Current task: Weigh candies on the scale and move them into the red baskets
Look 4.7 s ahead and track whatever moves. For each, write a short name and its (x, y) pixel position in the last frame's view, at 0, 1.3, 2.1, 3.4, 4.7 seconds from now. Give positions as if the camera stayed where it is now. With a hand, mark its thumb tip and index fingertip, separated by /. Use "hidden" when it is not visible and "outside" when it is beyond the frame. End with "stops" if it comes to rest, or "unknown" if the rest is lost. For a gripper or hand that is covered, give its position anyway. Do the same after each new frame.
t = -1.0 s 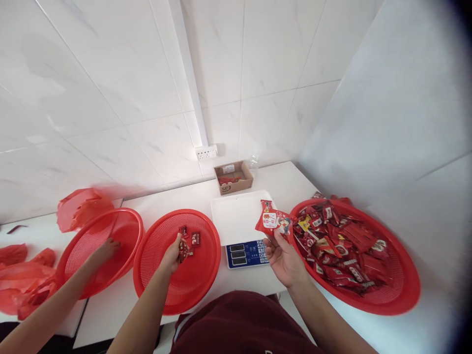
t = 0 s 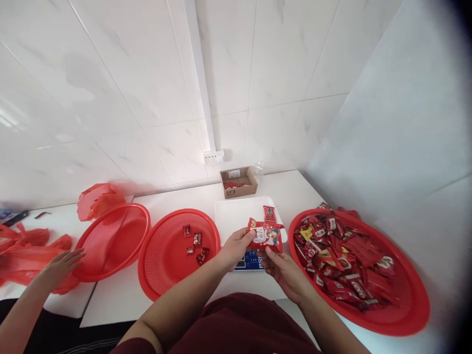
large red snack packet with white label: (265, 235) (273, 227) (275, 251) (333, 243) (333, 243)
left hand: (257, 229)/(262, 232) (275, 223)/(272, 218) (275, 229)/(271, 241) (261, 245)/(256, 249) (254, 236)/(254, 234)
right hand: (264, 247)/(261, 248) (318, 260)/(311, 246) (288, 237)/(284, 247) (299, 248)/(303, 241) (288, 241)/(284, 235)

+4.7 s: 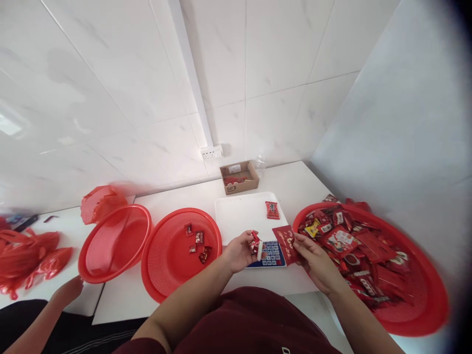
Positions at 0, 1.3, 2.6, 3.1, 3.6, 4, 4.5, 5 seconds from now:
red plastic basket: (181, 255) (178, 256) hidden (130, 247) stops
red plastic basket: (115, 243) (115, 243) (115, 243) (148, 223) (167, 211) (171, 216) (181, 235) (183, 238)
red and white candy packet: (255, 244) (254, 248) (290, 245) (290, 246) (277, 241) (223, 217) stops
dark red candy packet: (286, 244) (265, 242) (307, 246) (307, 245) (291, 237) (253, 226) stops
left hand: (255, 236)/(255, 234) (222, 253)/(216, 237) unknown
right hand: (291, 241)/(288, 234) (259, 249)/(259, 241) (302, 250)/(303, 247) (301, 249)/(301, 246) (284, 241)/(284, 236) (298, 235)/(300, 225) (300, 251)/(297, 240) (299, 239)/(296, 236)

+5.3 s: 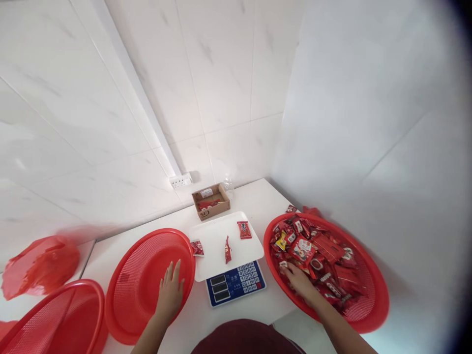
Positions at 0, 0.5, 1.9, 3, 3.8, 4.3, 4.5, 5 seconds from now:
red and white candy packet: (197, 249) (197, 249) (204, 245) (206, 245) (205, 242) stops
small bunch of red candy packets: (285, 266) (242, 254) (226, 237) (219, 242) (222, 238) stops
left hand: (180, 277)/(178, 262) (180, 316)/(175, 292) (140, 349)/(151, 311) (178, 320)/(174, 295) (231, 254)/(226, 237) (231, 289)/(227, 266) (217, 281)/(214, 261) (232, 253)/(222, 232)
right hand: (282, 264)/(278, 265) (240, 246)/(238, 243) (200, 263)/(200, 246) (219, 251)/(220, 236) (285, 281)/(282, 277) (286, 282)/(279, 269) (285, 280)/(279, 268) (283, 277)/(280, 268)

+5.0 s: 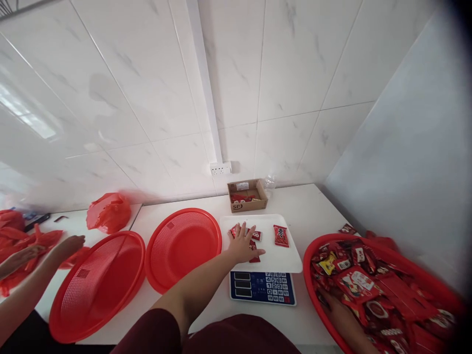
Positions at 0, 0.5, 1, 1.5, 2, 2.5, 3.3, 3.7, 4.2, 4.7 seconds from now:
red plastic basket: (184, 250) (184, 250) (184, 250) (184, 250) (183, 248) (183, 234) (116, 290) stops
red and white candy packet: (235, 231) (237, 231) (230, 227) (219, 221) (217, 242) (217, 242) (217, 242) (217, 242) hidden hidden
dark red candy packet: (254, 254) (250, 247) (239, 240) (220, 229) (216, 270) (216, 270) (216, 270) (216, 270) hidden hidden
small bunch of red candy packets: (255, 235) (253, 236) (251, 231) (220, 225) (128, 284) stops
pair of red candy packets: hidden hidden hidden hidden hidden hidden hidden hidden (302, 260) (246, 252)
left hand: (263, 254)/(254, 228) (260, 249)/(258, 235) (254, 235)/(253, 230) (217, 212)/(217, 209) (216, 261)/(212, 243) (205, 256)/(204, 242) (231, 264)/(229, 249) (233, 266)/(233, 252) (244, 272)/(244, 257) (248, 279)/(246, 255)
right hand: (319, 300)/(315, 288) (319, 300)/(315, 289) (320, 299)/(314, 289) (319, 300)/(314, 289) (325, 289)/(319, 280) (320, 300)/(308, 288) (324, 298)/(309, 277) (322, 296)/(308, 280) (300, 266)/(296, 251) (269, 240)/(270, 232)

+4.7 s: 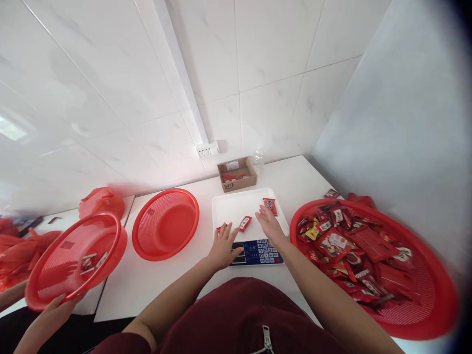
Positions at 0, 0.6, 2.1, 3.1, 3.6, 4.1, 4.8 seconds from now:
pair of red candy packets: (237, 226) (235, 215) (233, 216) (233, 216) (232, 207) stops
dark red patterned candy packets: hidden hidden (252, 252) (244, 230) (241, 219) (237, 222) (237, 222)
yellow candy packet: (313, 231) (313, 231) (313, 231) (313, 231) (308, 252) hidden hidden
left hand: (241, 248)/(238, 228) (248, 229)/(248, 216) (257, 254)/(253, 245) (242, 237)/(238, 219) (244, 227)/(244, 211) (243, 253)/(242, 237) (244, 255)/(244, 240)
right hand: (258, 212)/(259, 205) (313, 243)/(312, 228) (257, 245)/(265, 253) (273, 261)/(271, 257) (305, 248)/(302, 240) (305, 252)/(297, 244) (306, 242)/(315, 234)

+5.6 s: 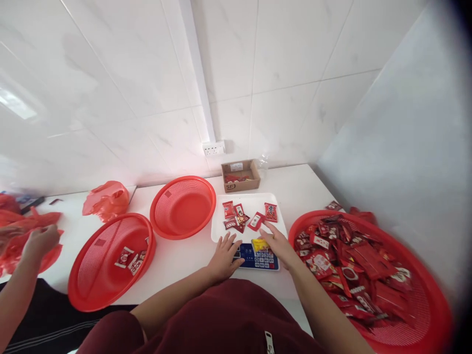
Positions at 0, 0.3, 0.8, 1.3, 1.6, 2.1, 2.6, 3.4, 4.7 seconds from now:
red candy packet with white center: (255, 221) (254, 227) (253, 225) (246, 223) stops
yellow candy packet: (259, 245) (274, 256) (278, 258) (280, 258) (279, 258) (279, 258) (261, 255) (254, 264) (279, 247)
left hand: (242, 260)/(242, 242) (234, 251)/(231, 233) (256, 226)/(249, 210) (249, 230)/(247, 212) (250, 229)/(248, 214) (253, 231)/(250, 213) (268, 260)/(264, 263) (257, 259)/(248, 269) (249, 229)/(242, 208)
right hand: (262, 230)/(262, 223) (276, 244)/(274, 240) (279, 250)/(276, 248) (280, 250)/(278, 249) (280, 250)/(278, 249) (280, 249)/(278, 248) (266, 249)/(260, 254) (262, 254)/(261, 277) (283, 249)/(280, 257)

